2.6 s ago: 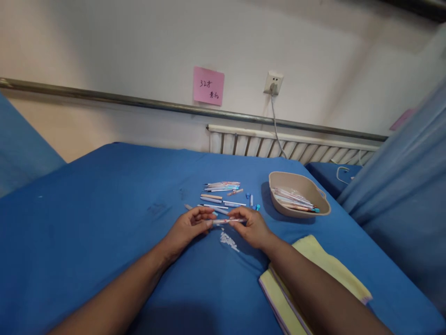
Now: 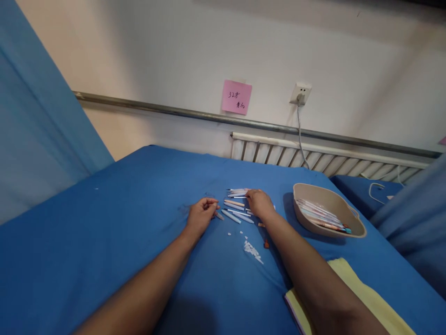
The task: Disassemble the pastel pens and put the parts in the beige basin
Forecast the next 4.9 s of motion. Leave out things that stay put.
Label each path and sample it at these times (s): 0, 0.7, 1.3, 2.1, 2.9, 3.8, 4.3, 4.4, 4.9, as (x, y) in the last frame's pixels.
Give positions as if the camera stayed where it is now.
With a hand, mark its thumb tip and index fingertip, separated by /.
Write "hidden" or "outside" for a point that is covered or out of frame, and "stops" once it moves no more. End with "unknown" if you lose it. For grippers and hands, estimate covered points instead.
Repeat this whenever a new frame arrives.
pale pink-grey pen barrel: (219, 216) (219, 216) (219, 216) (221, 214) (232, 213) (240, 219) (250, 232) (251, 233) (246, 223)
white pen refill with dark tip: hidden hidden (236, 190) (257, 210) (252, 215) (251, 221) (253, 233) (257, 235) (249, 215)
left hand: (219, 203)/(217, 203) (218, 203)/(218, 203) (217, 202)/(216, 202) (217, 216)/(219, 209) (231, 213)/(232, 211) (233, 219)/(236, 217) (247, 232)/(246, 228) (249, 235)/(249, 232) (243, 224)/(244, 226)
right hand: (249, 197)/(246, 197) (242, 199)/(238, 200) (242, 196)/(239, 194) (260, 219)/(260, 218) (258, 221)/(256, 221) (259, 224)/(256, 223) (257, 222)/(250, 217) (265, 218)/(252, 213) (284, 204)/(280, 205)

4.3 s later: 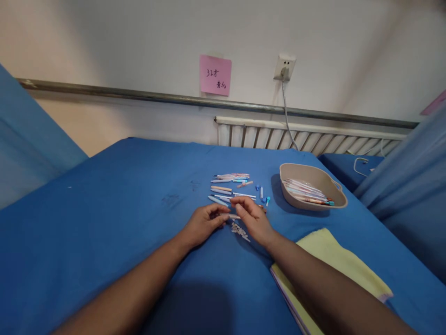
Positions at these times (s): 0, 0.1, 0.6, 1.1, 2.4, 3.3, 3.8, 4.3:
pale pink-grey pen barrel: (229, 216) (230, 217) (223, 207) (225, 204) (223, 207) (224, 209) (224, 208) (220, 202)
white pen refill with dark tip: (236, 217) (240, 218) (232, 200) (233, 197) (234, 202) (234, 207) (234, 204) (229, 196)
left hand: (230, 217)/(230, 214) (231, 219)/(233, 216) (225, 209)/(227, 211) (224, 208)/(225, 209) (223, 209)/(223, 208) (224, 211)/(224, 211) (223, 210)/(224, 209) (219, 205)/(219, 205)
right hand: (238, 206)/(232, 202) (245, 201)/(234, 198) (266, 185)/(263, 188) (256, 207)/(253, 203) (253, 201)/(248, 201) (249, 206)/(243, 205) (253, 204)/(247, 202) (254, 200)/(253, 202)

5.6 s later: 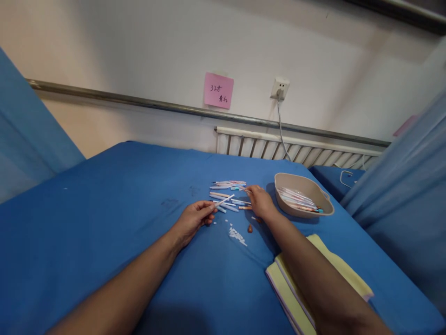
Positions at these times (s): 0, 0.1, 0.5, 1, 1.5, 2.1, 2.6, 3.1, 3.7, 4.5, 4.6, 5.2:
pale pink-grey pen barrel: (218, 204) (219, 205) (222, 207) (226, 215) (227, 215) (226, 213) (223, 213) (224, 213) (221, 212) (290, 192) hidden hidden
white pen refill with dark tip: (226, 199) (227, 200) (230, 203) (233, 215) hidden hidden hidden hidden hidden hidden hidden hidden
pink patterned pen section: (245, 189) (247, 190) (246, 201) (243, 213) (241, 214) (241, 213) (241, 213) (242, 213) (237, 215) (301, 195) hidden hidden
left hand: (217, 207)/(217, 207) (218, 207)/(218, 207) (220, 210)/(220, 210) (226, 215)/(225, 217) (226, 216)/(225, 217) (224, 213)/(222, 214) (223, 213)/(222, 207) (222, 211)/(221, 213) (226, 219)/(225, 206) (219, 210)/(218, 207) (215, 206)/(213, 203) (201, 197)/(200, 195)
right hand: (249, 193)/(246, 191) (252, 195)/(247, 193) (250, 204)/(244, 203) (244, 213)/(238, 212) (241, 215)/(236, 215) (240, 214)/(234, 211) (239, 215)/(235, 212) (241, 214)/(236, 211) (237, 218)/(233, 216) (302, 195)/(301, 194) (296, 190)/(293, 188) (235, 206)/(231, 206)

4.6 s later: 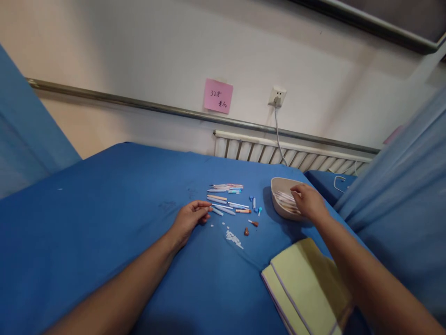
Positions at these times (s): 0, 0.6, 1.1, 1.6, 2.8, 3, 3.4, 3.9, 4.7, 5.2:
white pen refill with dark tip: hidden hidden hidden hidden hidden hidden hidden hidden (225, 194) (230, 186)
left hand: (212, 209)/(211, 206) (199, 200)/(197, 198) (202, 200)/(200, 199) (203, 201)/(201, 199) (202, 202)/(202, 201) stops
right hand: (291, 194)/(288, 192) (232, 209)/(228, 209) (232, 208)/(228, 207) (230, 207)/(226, 207) (227, 198)/(222, 197) (225, 202)/(220, 202) (230, 194)/(228, 194) (230, 192)/(230, 193) (232, 194)/(229, 194) (233, 193)/(231, 188)

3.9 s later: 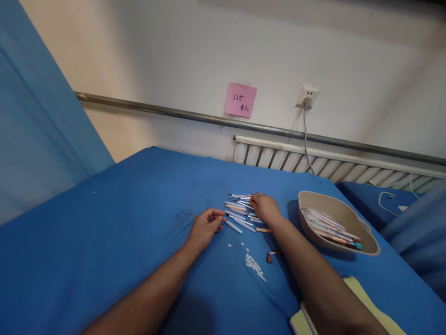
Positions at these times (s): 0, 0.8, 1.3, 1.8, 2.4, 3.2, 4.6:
light blue pen barrel: (233, 226) (233, 226) (233, 226) (234, 226) (227, 226) (231, 215) (234, 221)
white pen refill with dark tip: hidden (245, 204) (251, 202) (255, 252) stops
white pen refill with blue tip: hidden hidden hidden hidden (243, 224) (234, 247) (251, 223)
left hand: (224, 217)/(225, 215) (225, 218)/(225, 216) (222, 217)/(225, 214) (229, 230)/(235, 222) (222, 226)/(223, 225) (225, 218)/(226, 216) (232, 223)/(233, 221)
right hand: (252, 203)/(251, 203) (253, 205)/(251, 204) (256, 208)/(255, 202) (261, 243)/(257, 241) (255, 227)/(252, 226) (264, 229)/(259, 225) (261, 224)/(257, 227)

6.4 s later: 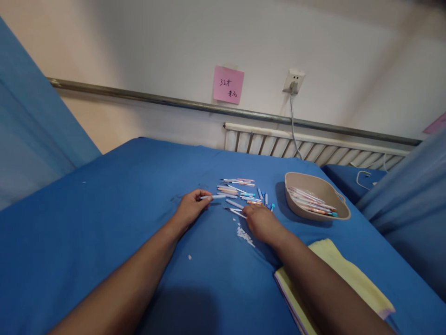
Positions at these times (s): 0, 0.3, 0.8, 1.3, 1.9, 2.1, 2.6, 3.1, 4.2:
light blue pen barrel: (215, 197) (212, 195) (216, 197) (220, 203) (224, 198) (217, 191) (223, 193) (226, 198) (227, 195)
white pen refill with blue tip: (237, 210) (239, 204) (238, 204) (240, 205) (232, 194) (225, 183) (231, 186) (233, 193) (235, 188)
left hand: (214, 198)/(212, 197) (213, 197)/(210, 195) (216, 199)/(213, 198) (220, 205)/(218, 203) (222, 205)/(222, 201) (215, 199)/(216, 195) (219, 203)/(219, 198) (222, 204)/(222, 201) (223, 203)/(222, 199)
right hand: (249, 218)/(243, 216) (249, 213)/(244, 211) (249, 212)/(244, 209) (252, 206)/(246, 205) (240, 217)/(234, 210) (184, 275)/(183, 270) (236, 236)/(235, 237) (262, 212)/(261, 210) unknown

